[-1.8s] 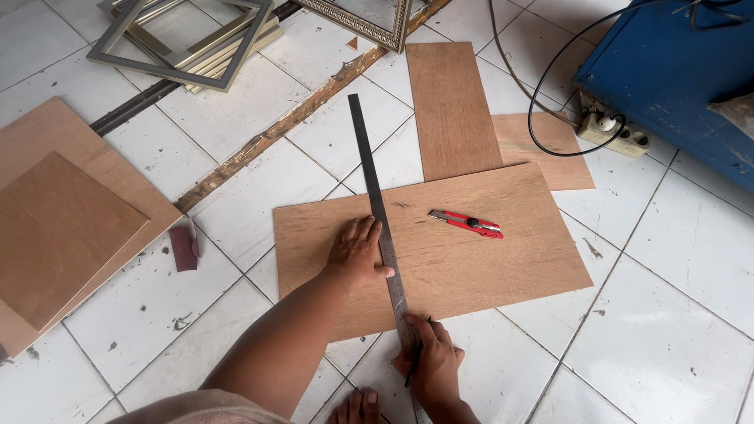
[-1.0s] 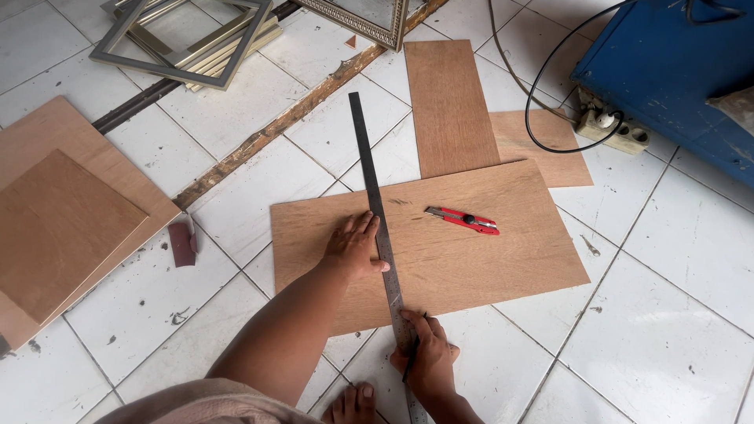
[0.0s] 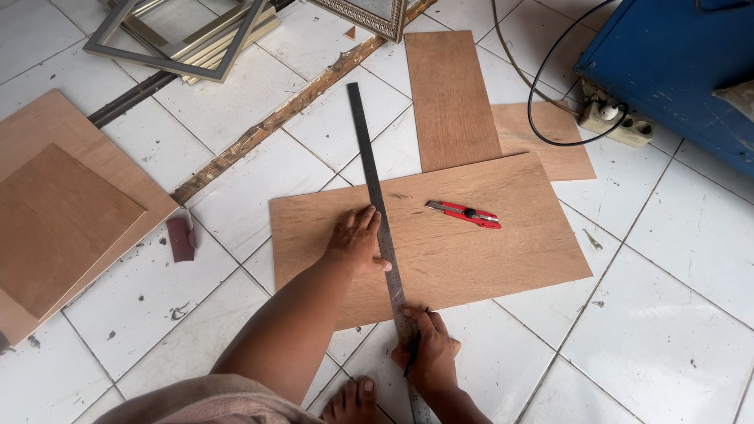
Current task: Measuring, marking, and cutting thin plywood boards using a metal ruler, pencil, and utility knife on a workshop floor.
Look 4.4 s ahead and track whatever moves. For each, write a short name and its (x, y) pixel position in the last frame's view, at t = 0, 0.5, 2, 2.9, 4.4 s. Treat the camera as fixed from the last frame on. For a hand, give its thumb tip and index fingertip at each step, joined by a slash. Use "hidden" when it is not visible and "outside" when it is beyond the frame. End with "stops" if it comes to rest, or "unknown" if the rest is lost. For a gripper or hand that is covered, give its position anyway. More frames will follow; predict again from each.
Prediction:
long metal ruler: (388, 249) (385, 243) (383, 227) (387, 232) (385, 221)
red utility knife: (465, 213) (465, 213) (446, 201) (413, 303) (393, 181)
black pencil: (415, 347) (415, 345) (430, 267) stops
left hand: (387, 268)/(375, 212) (388, 270)/(376, 212) (393, 274)/(376, 209) (391, 284)/(379, 207) (392, 271)/(381, 206)
right hand: (402, 355)/(403, 315) (405, 354)/(407, 312) (440, 224)/(454, 217) (395, 325)/(412, 303) (390, 195)/(396, 202)

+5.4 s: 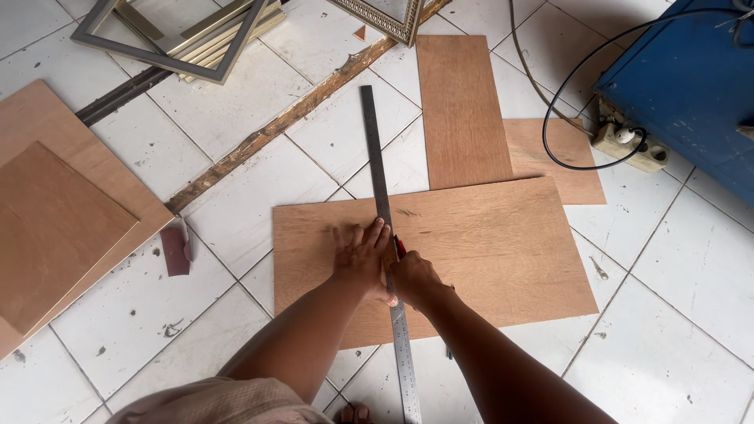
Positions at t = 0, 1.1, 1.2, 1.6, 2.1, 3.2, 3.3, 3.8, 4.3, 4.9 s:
long metal ruler: (389, 252) (389, 254) (388, 253) (387, 240) (385, 256) (417, 263) (417, 260) (419, 257) (397, 264) (402, 231)
red utility knife: (401, 249) (445, 335) (436, 276) (395, 197) (413, 346) (428, 271) (428, 269) (431, 264) (407, 262) (432, 223)
wide plywood board: (434, 261) (434, 261) (434, 261) (434, 261) (434, 261) (428, 268) (427, 266) (493, 261) stops
small rectangular plywood panel: hidden hidden hidden hidden hidden hidden hidden (320, 282) (246, 316) (217, 374)
left hand: (391, 299)/(385, 227) (392, 305)/(381, 229) (393, 303)/(380, 232) (390, 293)/(383, 229) (387, 308)/(378, 235) (285, 287)/(274, 293) (281, 274)/(276, 283) (295, 262)/(296, 255) (281, 300)/(272, 273) (415, 361)/(403, 348)
right hand: (389, 259)/(401, 264) (432, 357)/(440, 365) (426, 293)/(435, 304) (393, 208)/(400, 216) (415, 370)/(419, 380) (407, 316)/(437, 288) (404, 315)/(436, 287) (405, 313)/(439, 283) (400, 308)/(418, 288) (412, 255)/(409, 249)

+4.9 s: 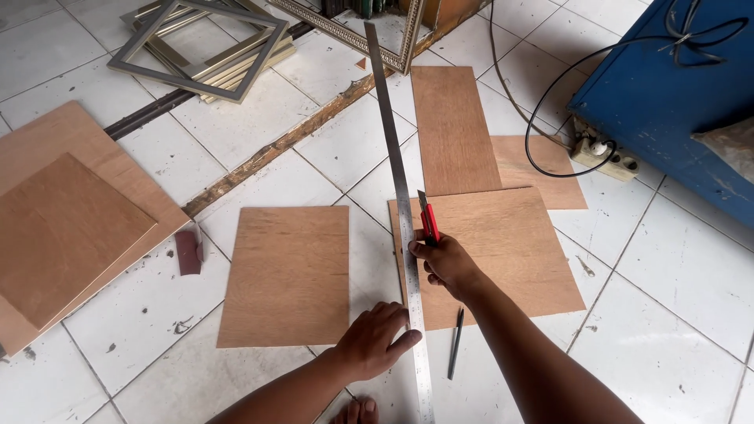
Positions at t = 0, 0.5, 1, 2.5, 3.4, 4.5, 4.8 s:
long metal ruler: (405, 224) (454, 142) (535, 288) (527, 309) (527, 311) (526, 316) (524, 318)
red utility knife: (430, 221) (489, 141) (565, 279) (440, 382) stops
black pencil: (455, 343) (455, 343) (455, 343) (518, 299) (551, 316) hidden hidden
wide plywood board: (485, 256) (460, 266) (440, 268) (434, 237) stops
left hand: (417, 337)/(406, 329) (382, 328)/(375, 282) (367, 304)/(350, 278) (351, 267)/(333, 242) (352, 268)/(334, 262) (374, 265)/(337, 259) (373, 267)/(336, 261)
right hand: (414, 244)/(411, 241) (479, 168)/(482, 168) (554, 296)/(560, 304) (534, 317)/(526, 308) (547, 331)/(541, 311) (524, 331)/(521, 311) (511, 327)/(514, 312)

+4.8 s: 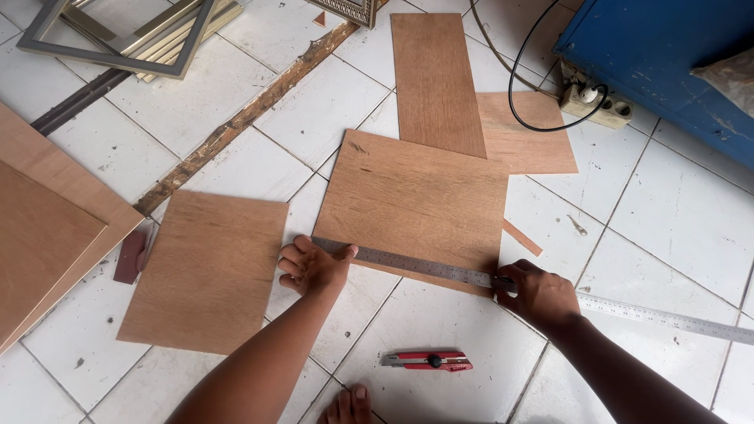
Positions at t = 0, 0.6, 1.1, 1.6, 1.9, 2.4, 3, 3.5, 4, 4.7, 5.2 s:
black pencil: hidden hidden hidden (470, 266) (474, 252) (466, 258) (468, 255) (449, 250) (449, 251) (509, 242) (537, 298)
wide plywood board: (413, 211) (413, 211) (413, 211) (413, 211) (413, 211) (413, 211) (413, 211) (413, 211) (413, 211) (413, 211) (433, 213)
left hand: (352, 247)/(312, 244) (352, 246)/(312, 245) (351, 246)/(311, 243) (351, 247)/(310, 242) (351, 247)/(309, 242) (351, 247)/(310, 242) (352, 246)/(312, 242) (351, 245)/(311, 242) (351, 246)/(311, 242) (354, 249)/(316, 239) (336, 231)/(341, 231)
right hand: (500, 295)/(502, 279) (497, 295)/(504, 278) (472, 251)/(464, 224) (437, 255)/(440, 253) (447, 247)/(442, 258) (434, 257)/(433, 260) (435, 254)/(430, 255) (419, 253)/(417, 252) (420, 255)/(417, 255) (487, 247)/(479, 242) (521, 311)/(521, 284)

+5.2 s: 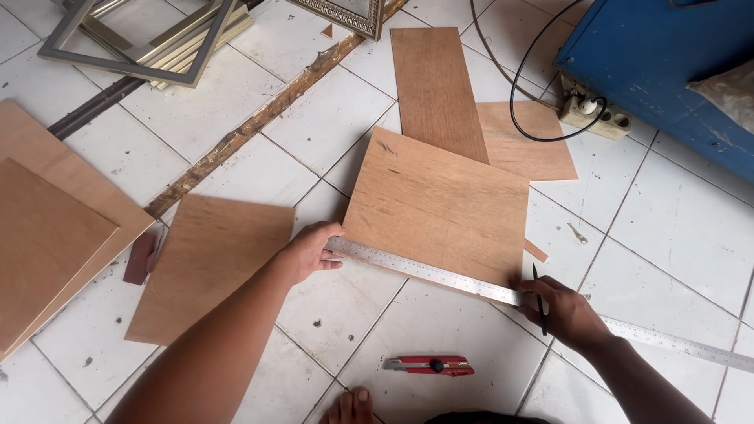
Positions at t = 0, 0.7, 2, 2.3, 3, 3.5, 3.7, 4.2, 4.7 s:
long metal ruler: (518, 298) (499, 271) (490, 249) (488, 241) (470, 237) (473, 240) (476, 240) (494, 244) (498, 251)
black pencil: (540, 299) (520, 272) (494, 246) (493, 241) (417, 213) (418, 214) (417, 215) (517, 232) (503, 255)
wide plywood board: (436, 214) (380, 278) (385, 283) (385, 283) (385, 283) (385, 283) (385, 283) (385, 283) (388, 237)
left hand: (341, 232)/(346, 232) (274, 336)/(273, 315) (318, 240)/(288, 240) (322, 242)/(289, 242) (326, 237)/(288, 240) (327, 237)/(289, 238) (328, 237)/(289, 239) (324, 273)/(298, 254) (369, 292)/(356, 253)
right hand: (523, 312)/(523, 286) (507, 282)/(504, 261) (488, 257)/(481, 241) (486, 247)/(481, 236) (391, 228)/(393, 228) (392, 226)/(392, 227) (392, 227)/(391, 228) (497, 239)/(500, 226) (483, 255)/(490, 245)

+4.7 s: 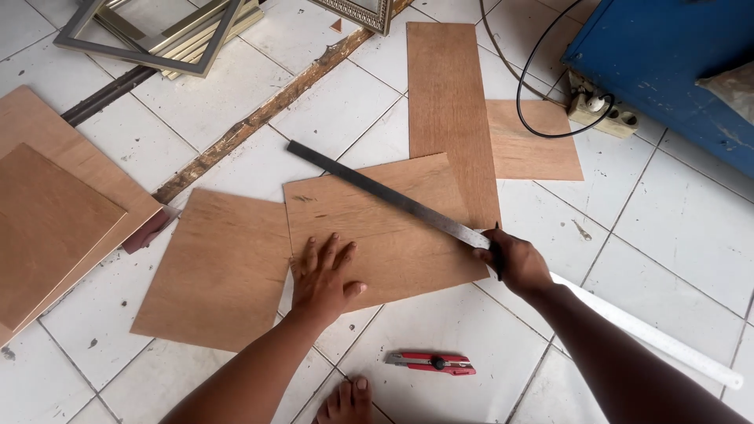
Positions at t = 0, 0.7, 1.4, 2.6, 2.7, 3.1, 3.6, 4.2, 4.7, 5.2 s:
long metal ruler: (492, 247) (385, 253) (374, 248) (384, 218) (383, 222) (387, 223) (389, 230) stops
red utility knife: (432, 362) (402, 360) (371, 300) (402, 292) (403, 300) (415, 297) stops
black pencil: (497, 251) (417, 251) (468, 263) stops
left hand: (364, 285)/(352, 246) (368, 359)/(377, 348) (359, 296)/(370, 278) (380, 232)/(369, 182) (383, 241)/(374, 188) (391, 248)/(375, 194) (392, 247)/(375, 193) (393, 260)/(375, 193) stops
right hand: (478, 252)/(485, 241) (408, 249)/(410, 234) (375, 319)/(373, 309) (405, 321)/(405, 278) (408, 322)/(406, 282) (410, 328)/(421, 288) (414, 328)/(420, 286) stops

